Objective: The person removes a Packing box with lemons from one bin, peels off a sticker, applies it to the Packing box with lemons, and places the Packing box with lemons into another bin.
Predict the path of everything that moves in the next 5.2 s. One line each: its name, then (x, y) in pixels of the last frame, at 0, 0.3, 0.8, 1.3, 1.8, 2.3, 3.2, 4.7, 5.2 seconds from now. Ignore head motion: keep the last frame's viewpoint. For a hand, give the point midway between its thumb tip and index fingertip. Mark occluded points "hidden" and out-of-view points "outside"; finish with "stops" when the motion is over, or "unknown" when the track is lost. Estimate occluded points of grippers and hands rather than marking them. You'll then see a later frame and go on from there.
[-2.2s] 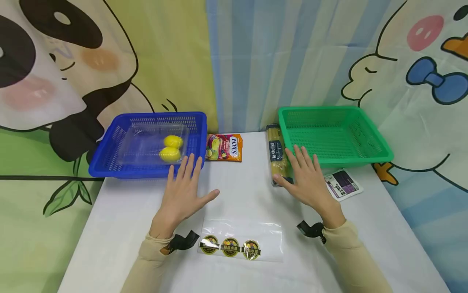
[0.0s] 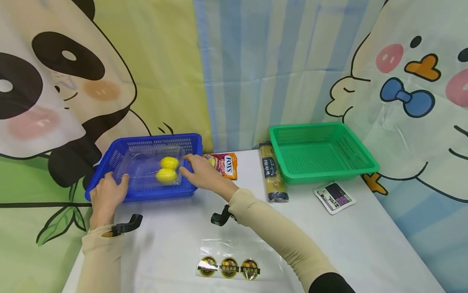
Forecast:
clear plastic box with lemons: (151, 165) (151, 165) (152, 165) (152, 165) (151, 164) (149, 157) (163, 151) (207, 156) (225, 167)
left hand: (113, 174) (115, 174) (115, 174) (117, 173) (114, 171) (110, 167) (123, 159) (168, 169) (186, 183)
right hand: (178, 164) (169, 167) (168, 168) (169, 168) (170, 167) (169, 162) (188, 157) (236, 166) (254, 178)

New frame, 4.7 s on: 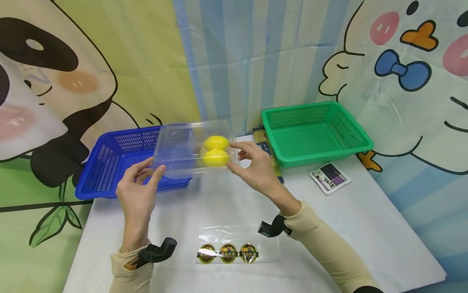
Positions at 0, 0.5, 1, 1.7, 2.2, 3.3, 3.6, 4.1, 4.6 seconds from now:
clear plastic box with lemons: (195, 147) (215, 158) (227, 169) (231, 179) (233, 184) (234, 188) stops
left hand: (155, 163) (176, 176) (189, 191) (197, 202) (199, 208) (202, 209) (204, 213) (239, 250) (242, 249)
right hand: (227, 155) (247, 167) (258, 178) (263, 190) (264, 194) (266, 197) (268, 202) (257, 239) (257, 241)

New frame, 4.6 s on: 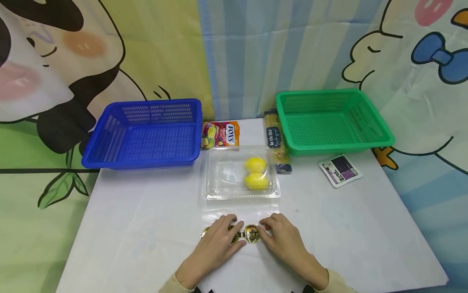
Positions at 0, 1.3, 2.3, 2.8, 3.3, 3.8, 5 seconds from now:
round black and gold sticker: (251, 234) (251, 234) (250, 235) (250, 234) (250, 231) (250, 232) (245, 184)
left hand: (242, 234) (242, 237) (241, 236) (243, 235) (242, 234) (241, 231) (235, 185)
right hand: (258, 229) (252, 234) (254, 230) (254, 230) (252, 228) (253, 226) (254, 181)

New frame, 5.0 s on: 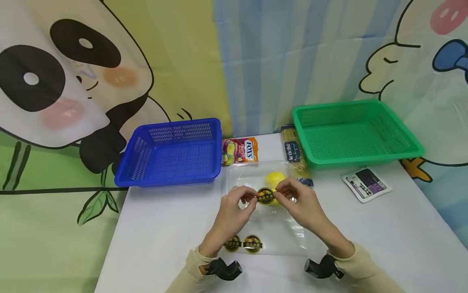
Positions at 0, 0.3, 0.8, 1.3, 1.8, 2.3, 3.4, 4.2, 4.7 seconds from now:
clear plastic box with lemons: (262, 181) (262, 181) (262, 181) (262, 181) (262, 181) (262, 181) (262, 181) (264, 191) (264, 190)
round black and gold sticker: (265, 196) (264, 194) (260, 188) stops
left hand: (256, 198) (254, 196) (250, 189) (249, 185) (251, 190) (253, 191) (251, 193) (222, 190) (227, 193)
right hand: (275, 193) (273, 192) (269, 187) (268, 184) (267, 187) (263, 187) (265, 192) (296, 184) (291, 186)

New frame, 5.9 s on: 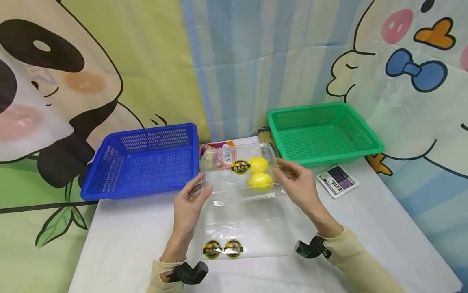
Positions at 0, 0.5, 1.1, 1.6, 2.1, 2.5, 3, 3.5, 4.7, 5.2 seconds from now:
clear plastic box with lemons: (241, 173) (245, 166) (252, 156) (256, 154) (259, 152) (270, 147) (288, 138) (304, 130) (312, 136) (311, 138)
round black and gold sticker: (241, 167) (244, 159) (252, 149) (256, 146) (259, 145) (270, 138) (287, 129) (305, 119) (314, 127) (313, 132)
left hand: (205, 181) (208, 174) (217, 164) (220, 160) (223, 158) (234, 151) (254, 138) (273, 128) (288, 136) (289, 142)
right hand: (274, 166) (279, 158) (288, 149) (292, 146) (295, 145) (306, 138) (322, 129) (337, 120) (342, 124) (340, 128)

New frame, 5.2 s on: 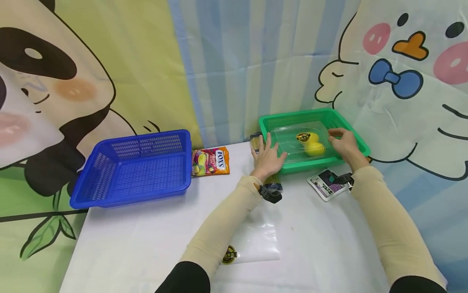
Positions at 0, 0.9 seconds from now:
left hand: (280, 147) (241, 186)
right hand: (329, 133) (300, 143)

